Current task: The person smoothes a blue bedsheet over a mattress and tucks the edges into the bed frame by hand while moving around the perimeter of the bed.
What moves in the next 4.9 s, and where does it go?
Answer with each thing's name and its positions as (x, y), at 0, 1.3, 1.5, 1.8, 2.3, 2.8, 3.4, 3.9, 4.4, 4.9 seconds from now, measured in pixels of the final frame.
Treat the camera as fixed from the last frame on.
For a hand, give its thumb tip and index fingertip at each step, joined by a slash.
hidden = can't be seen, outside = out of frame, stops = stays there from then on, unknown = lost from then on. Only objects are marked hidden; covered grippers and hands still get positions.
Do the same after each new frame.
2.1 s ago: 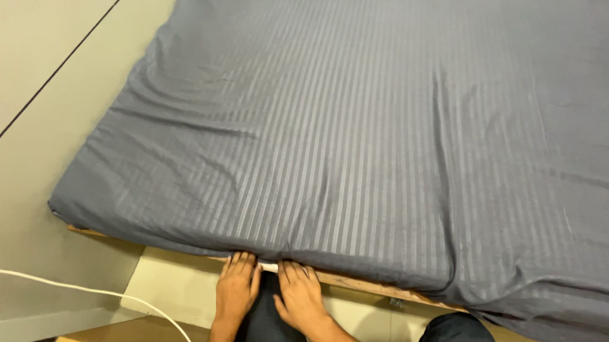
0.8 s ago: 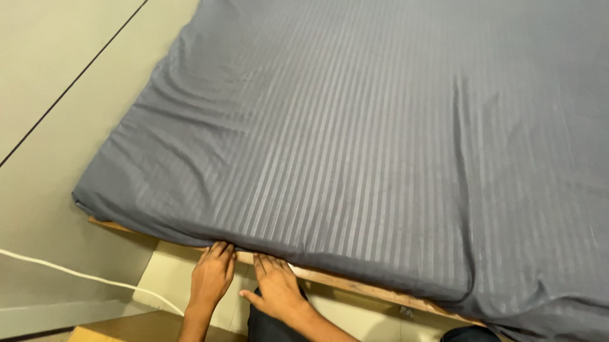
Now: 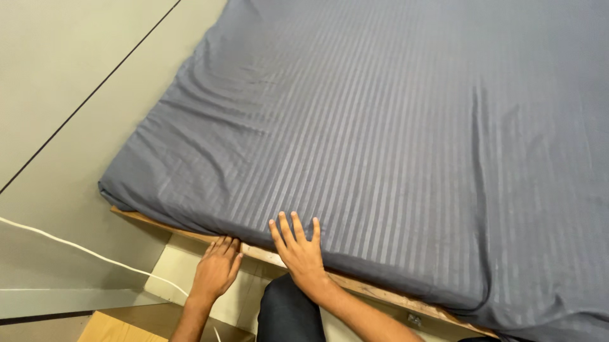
blue-gray striped bedsheet: (400, 133) (391, 127) (394, 125) (379, 120) (363, 112) (355, 112) (362, 109) (364, 116) (379, 126) (408, 149)
left hand: (239, 253)/(235, 239) (191, 239)/(189, 229) (196, 238)/(197, 229) (199, 229)/(198, 207) (157, 207)/(166, 191) (148, 182)/(145, 175) (118, 145)/(138, 157) (170, 136)/(152, 124) (242, 147)/(229, 122) (296, 169)/(284, 141)
right hand: (285, 248)/(271, 221) (270, 255)/(263, 212) (273, 254)/(266, 210) (255, 239)/(253, 190) (234, 227)/(231, 171) (234, 222)/(231, 165) (231, 221)/(229, 165) (229, 221)/(226, 166) (315, 213)/(336, 185) (387, 237)/(417, 218)

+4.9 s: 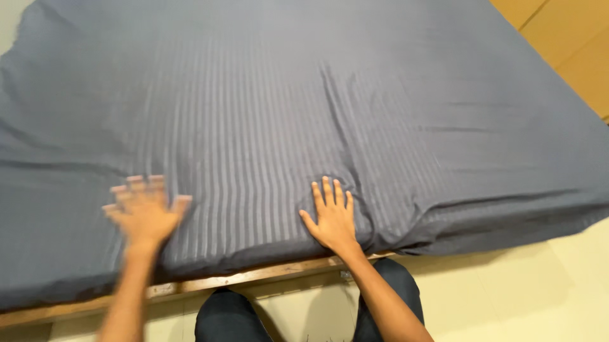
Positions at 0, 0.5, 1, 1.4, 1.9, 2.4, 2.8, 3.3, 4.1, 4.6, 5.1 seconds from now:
blue-gray striped bedsheet: (281, 128) (300, 125) (315, 125) (319, 125) (317, 121) (328, 126) (324, 123) (327, 120) (319, 122) (314, 109) (304, 110)
left hand: (187, 198)/(155, 176) (319, 201)/(311, 175) (340, 269)/(333, 259) (339, 272)/(342, 255) (349, 265)/(354, 249) (385, 272)/(398, 255) (387, 272)/(397, 252) (398, 273)/(408, 258) (381, 239)/(375, 208) (357, 221)/(350, 193) (326, 192)/(315, 159)
right hand: (303, 212)/(317, 183) (344, 237)/(346, 230) (358, 270)/(370, 248) (362, 279)/(374, 251) (358, 282)/(367, 248) (421, 263)/(432, 248) (421, 257)/(429, 253) (417, 271)/(433, 252) (484, 247)/(476, 253) (499, 235)/(496, 243) (465, 212)/(486, 210)

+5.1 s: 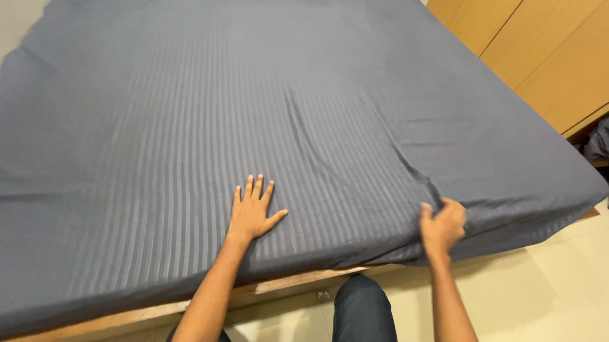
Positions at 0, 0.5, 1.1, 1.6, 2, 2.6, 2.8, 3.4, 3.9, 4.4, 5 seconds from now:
blue-gray striped bedsheet: (252, 138) (245, 133) (245, 142) (259, 159) (261, 156) (247, 159) (238, 161) (216, 156) (218, 140) (225, 139) (237, 139)
left hand: (287, 211)/(272, 181) (283, 209)/(271, 180) (286, 210)/(279, 202) (354, 301)/(350, 280) (355, 306)/(351, 280) (346, 304)/(349, 285) (341, 301)/(344, 278) (268, 245)/(260, 216) (134, 210)/(101, 195) (309, 197)/(297, 165) (308, 194)/(288, 162)
right hand: (421, 204)/(439, 200) (394, 177)/(411, 160) (389, 257)/(394, 245) (393, 270)/(407, 256) (390, 281)/(406, 258) (364, 298)/(372, 273) (349, 300)/(358, 264) (313, 234)/(320, 205) (317, 218)/(325, 191) (339, 218)/(347, 192) (361, 171)/(373, 151)

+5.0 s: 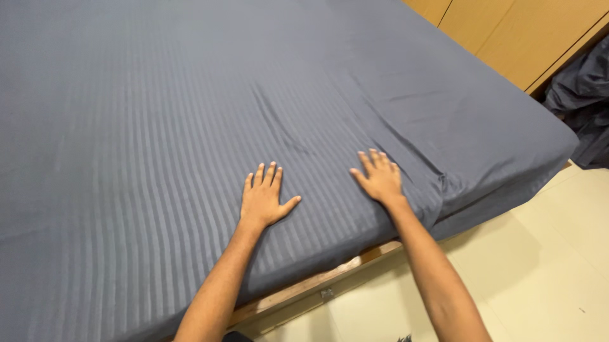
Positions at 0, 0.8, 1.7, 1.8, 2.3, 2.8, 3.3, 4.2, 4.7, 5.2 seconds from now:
blue-gray striped bedsheet: (224, 147) (293, 131) (303, 130) (302, 128) (294, 122) (307, 98) (296, 122) (291, 135) (296, 133) (290, 135)
left hand: (298, 198)/(276, 167) (339, 177)/(314, 155) (323, 180)/(303, 157) (322, 179)/(303, 156) (324, 175)/(306, 152) (335, 189)/(312, 166) (342, 188)/(316, 165) (331, 183)/(315, 168) (398, 251)/(395, 239) (401, 252)/(394, 230)
right hand: (350, 172)/(359, 152) (424, 155)/(427, 137) (445, 140)/(447, 141) (447, 140)/(450, 141) (448, 145)/(452, 146) (458, 142)/(462, 145) (458, 157)/(461, 158) (430, 228)/(430, 227) (421, 228)/(426, 222) (408, 248)/(412, 222)

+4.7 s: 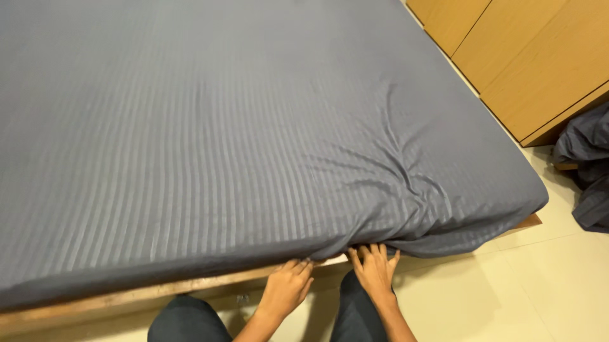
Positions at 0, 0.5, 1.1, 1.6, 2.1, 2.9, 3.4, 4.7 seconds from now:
blue-gray striped bedsheet: (224, 133) (219, 134) (214, 138) (211, 135) (209, 127) (191, 123) (186, 117) (175, 122)
left hand: (312, 277)/(311, 263) (321, 277)/(317, 253) (305, 282)/(306, 261) (305, 277)/(302, 255) (298, 269)/(297, 259) (282, 228)/(275, 195) (280, 230)/(273, 196) (269, 192)/(255, 160)
right hand: (349, 254)/(358, 248) (328, 275)/(339, 247) (324, 280)/(334, 252) (315, 268)/(326, 249) (375, 236)/(381, 239) (406, 226)/(406, 234) (418, 222)/(420, 231) (357, 192)/(372, 173)

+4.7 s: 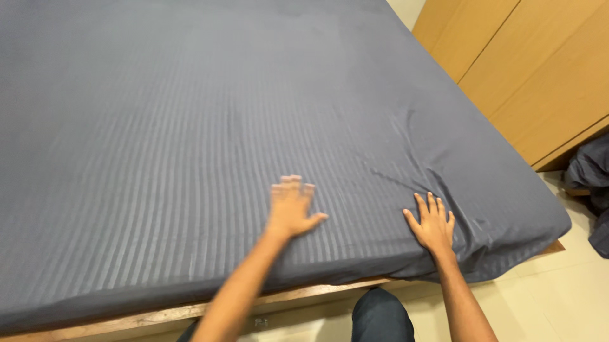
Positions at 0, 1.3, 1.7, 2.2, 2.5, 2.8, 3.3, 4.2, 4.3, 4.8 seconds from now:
blue-gray striped bedsheet: (233, 152) (227, 144) (260, 141) (302, 135) (308, 137) (311, 141) (305, 141) (312, 152) stops
left hand: (323, 216)/(307, 185) (228, 195)/(212, 172) (298, 192)/(271, 166) (404, 200)/(386, 169) (399, 198)/(382, 170) (397, 199)/(383, 169) (397, 195)/(384, 168) (405, 199)/(401, 186) (408, 215)/(405, 205) (393, 262)/(400, 245)
right hand: (405, 213)/(418, 194) (355, 196)/(360, 174) (417, 183)/(423, 171) (460, 170)/(463, 170) (467, 165)/(475, 165) (485, 161)/(494, 158) (505, 164)/(510, 169) (441, 246)/(436, 241) (445, 237)/(445, 235) (454, 247)/(454, 242)

